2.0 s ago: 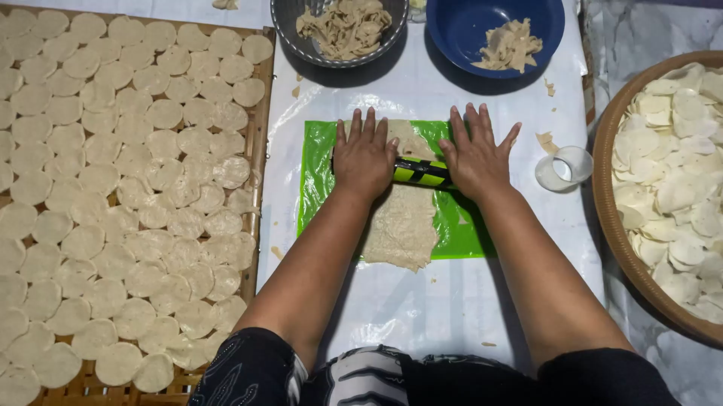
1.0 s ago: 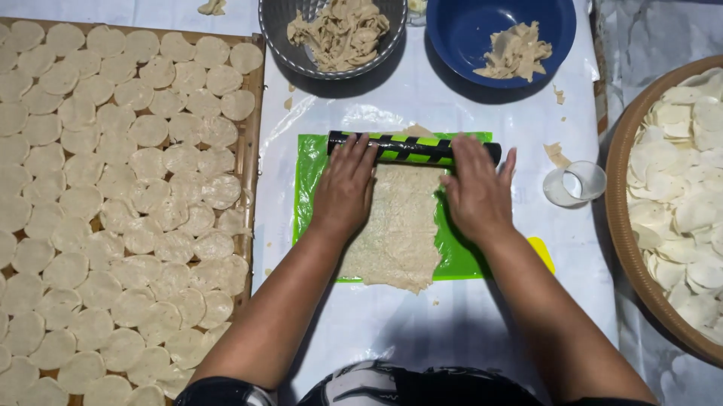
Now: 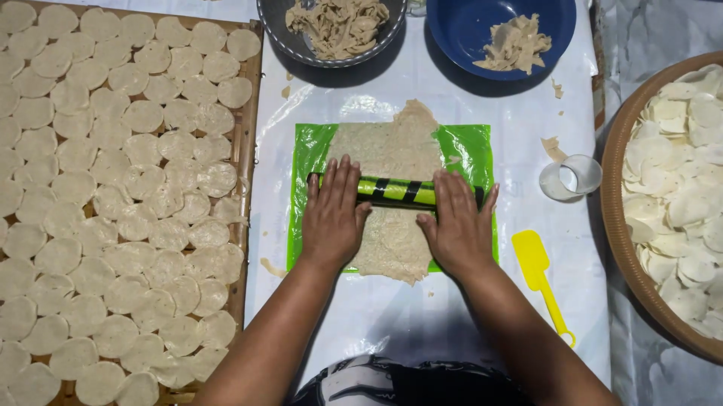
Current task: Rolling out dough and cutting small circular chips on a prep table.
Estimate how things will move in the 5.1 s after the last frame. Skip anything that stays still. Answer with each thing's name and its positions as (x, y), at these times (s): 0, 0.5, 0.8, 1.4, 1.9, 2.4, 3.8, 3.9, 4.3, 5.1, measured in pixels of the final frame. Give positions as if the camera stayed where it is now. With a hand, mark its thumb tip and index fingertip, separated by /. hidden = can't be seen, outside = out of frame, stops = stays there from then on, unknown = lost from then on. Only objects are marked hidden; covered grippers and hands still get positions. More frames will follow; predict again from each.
green and black striped rolling pin: (395, 191) (395, 152) (397, 137) (401, 107) (393, 261) (391, 287) (398, 301) (400, 310) (394, 309) (424, 228)
yellow plastic spatula: (540, 279) (540, 279) (540, 279) (540, 273) (552, 254) (405, 127) (484, 196) (485, 214) (471, 241) (549, 249)
left hand: (371, 202)/(357, 166) (368, 123)/(352, 98) (376, 145)/(358, 111) (377, 135)/(362, 103) (364, 274)/(360, 241) (367, 294)/(363, 267) (371, 304)/(367, 276) (372, 312)/(371, 282) (368, 315)/(365, 287) (403, 228)/(390, 193)
right hand: (418, 212)/(436, 177) (425, 127)/(438, 106) (406, 149)/(439, 111) (522, 262)/(539, 246) (555, 270)/(558, 245) (420, 119)/(407, 123) (488, 206)/(493, 207) (494, 227)/(494, 221) (497, 263)/(479, 246) (452, 231)/(465, 201)

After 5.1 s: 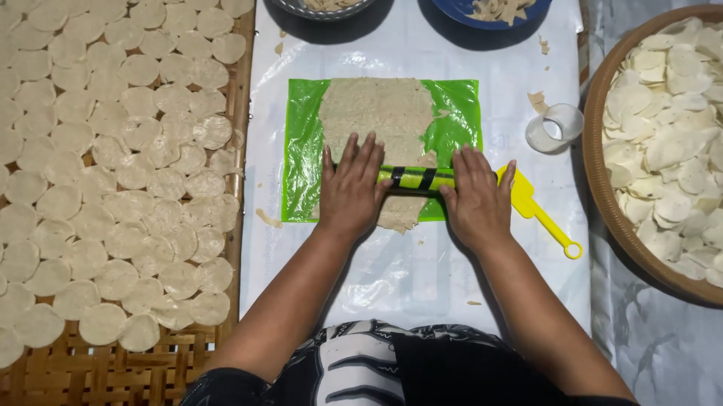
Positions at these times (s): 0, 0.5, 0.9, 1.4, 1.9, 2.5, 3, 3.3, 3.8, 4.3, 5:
green and black striped rolling pin: (415, 179) (410, 138) (410, 167) (408, 181) (409, 230) (410, 268) (411, 269) (408, 268) (411, 272) (408, 266) (412, 155)
yellow plastic spatula: (534, 208) (534, 208) (534, 208) (534, 208) (534, 208) (490, 208) (408, 224) (487, 233) (439, 246) (454, 154) hidden
left hand: (393, 177)/(381, 145) (373, 93)/(358, 51) (388, 168)/(371, 130) (377, 142)/(363, 111) (372, 250)/(374, 216) (373, 281)/(376, 254) (364, 282)/(370, 255) (362, 282)/(369, 257) (365, 286)/(369, 261) (368, 280)/(373, 254) (384, 174)/(381, 143)
right hand: (442, 182)/(456, 155) (439, 90)/(450, 60) (436, 168)/(459, 131) (441, 137)/(451, 108) (445, 249)/(458, 210) (496, 220)/(491, 212) (410, 230)/(412, 227) (491, 239)/(492, 235) (433, 256)/(436, 255) (466, 174)/(457, 146) (458, 169)/(450, 140)

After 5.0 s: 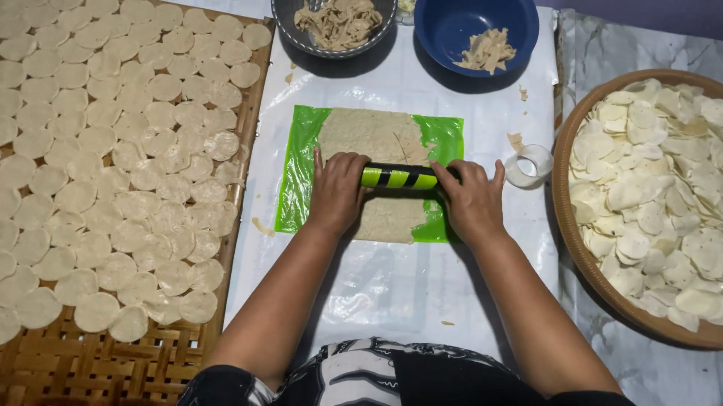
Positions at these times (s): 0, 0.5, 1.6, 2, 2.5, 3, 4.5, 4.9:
green and black striped rolling pin: (400, 176) (403, 135) (404, 119) (385, 185) stops
yellow plastic spatula: hidden hidden (492, 231) (488, 162) (388, 23) (372, 46) (396, 61) (513, 218)
gray textured bowl of dough: (334, 15) (334, 15) (334, 15) (334, 15) (333, 5) outside (330, 3) (330, 9)
lump of beige dough: hidden hidden hidden hidden hidden hidden (365, 19) (486, 194)
left hand: (371, 190)/(369, 161) (378, 91)/(359, 65) (384, 139)/(375, 106) (373, 199)/(356, 168) (318, 49)/(289, 39) (318, 59)/(280, 39) (321, 56)/(286, 39) (386, 202)/(378, 158)
right hand: (440, 189)/(433, 162) (430, 101)/(442, 94) (488, 262)/(501, 230) (493, 175)/(499, 180) (395, 27)/(399, 34) (378, 49)/(380, 64) (397, 51)/(395, 66) (512, 223)/(504, 233)

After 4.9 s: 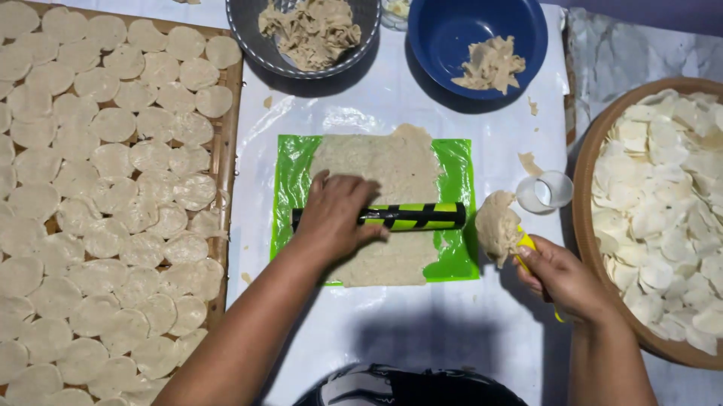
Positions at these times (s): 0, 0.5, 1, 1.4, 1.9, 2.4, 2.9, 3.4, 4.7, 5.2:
green and black striped rolling pin: (380, 218) (339, 189) (344, 201) (426, 189) (429, 194) (432, 209) (425, 196) (428, 205) (434, 216) (420, 243)
yellow plastic spatula: (525, 250) (466, 235) (457, 273) (541, 264) stops
lump of beige dough: (497, 227) (460, 213) (453, 219) (453, 219) (442, 217) (443, 207) (440, 200) (443, 201) (448, 215) hidden
left hand: (390, 239)/(377, 188) (343, 220)/(318, 192) (343, 233)/(323, 205) (412, 205)/(419, 174) (427, 177)/(421, 150) (426, 207)/(415, 169) (416, 181)/(409, 147) (412, 159)/(398, 124) (390, 190)/(389, 145) (398, 240)/(388, 208)
right hand: (522, 252)/(514, 262) (467, 259)/(463, 219) (468, 295)/(448, 266) (473, 211)/(481, 177) (468, 174)/(476, 154) (464, 205)/(486, 176) (457, 187)/(473, 153) (465, 158)/(476, 129) (475, 179)/(473, 162) (456, 236)/(475, 201)

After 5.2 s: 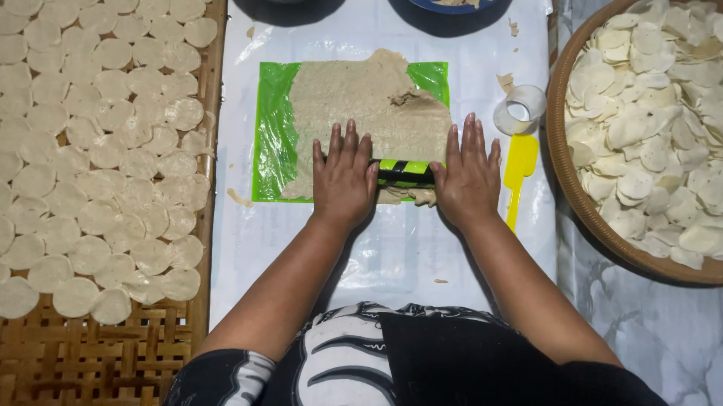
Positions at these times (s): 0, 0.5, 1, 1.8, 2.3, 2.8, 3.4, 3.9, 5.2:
green and black striped rolling pin: (402, 173) (393, 217) (403, 204) (398, 174) (403, 190) (402, 240) (405, 206) (406, 170) (403, 67)
left hand: (378, 166)/(369, 137) (351, 233)/(362, 203) (364, 211)/(353, 176) (360, 165)/(359, 130) (354, 154)/(350, 113) (370, 252)/(359, 214) (374, 207)/(364, 174) (362, 187)/(359, 150) (398, 93)/(361, 54)
right hand: (434, 160)/(453, 127) (442, 238)/(444, 205) (435, 218)/(451, 186) (432, 158)/(443, 129) (439, 142)/(446, 113) (433, 242)/(447, 203) (436, 211)/(456, 178) (430, 202)/(444, 170) (430, 41)/(444, 30)

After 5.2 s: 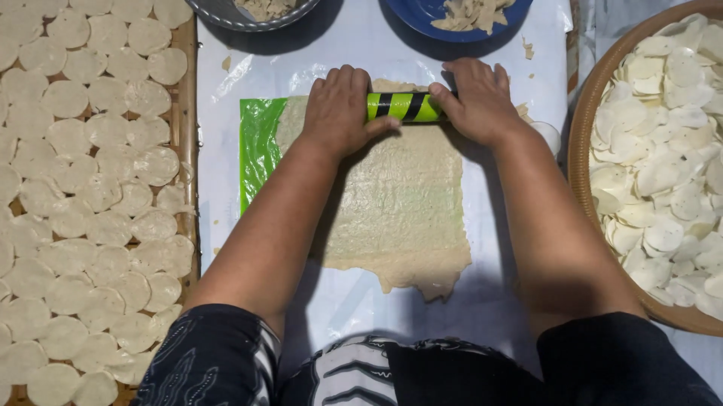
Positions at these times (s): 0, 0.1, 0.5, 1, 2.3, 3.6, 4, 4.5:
green and black striped rolling pin: (407, 106) (411, 103) (408, 145) (407, 136) (414, 91) (398, 88) (403, 59) (371, 234)
yellow plastic spatula: (528, 248) (528, 248) (528, 248) (528, 248) (528, 248) (528, 248) (528, 215) (492, 158)
left hand: (402, 132)/(363, 93) (377, 133)/(367, 90) (377, 168)/(373, 126) (387, 110)/(368, 81) (376, 116)/(369, 70) (388, 107)/(369, 78) (390, 85)/(367, 57) (358, 264)/(343, 234)
right hand: (434, 84)/(448, 67) (435, 121)/(447, 75) (445, 172)/(448, 133) (433, 115)/(455, 86) (458, 118)/(459, 78) (427, 116)/(454, 67) (521, 229)/(538, 203) (498, 166)/(496, 166)

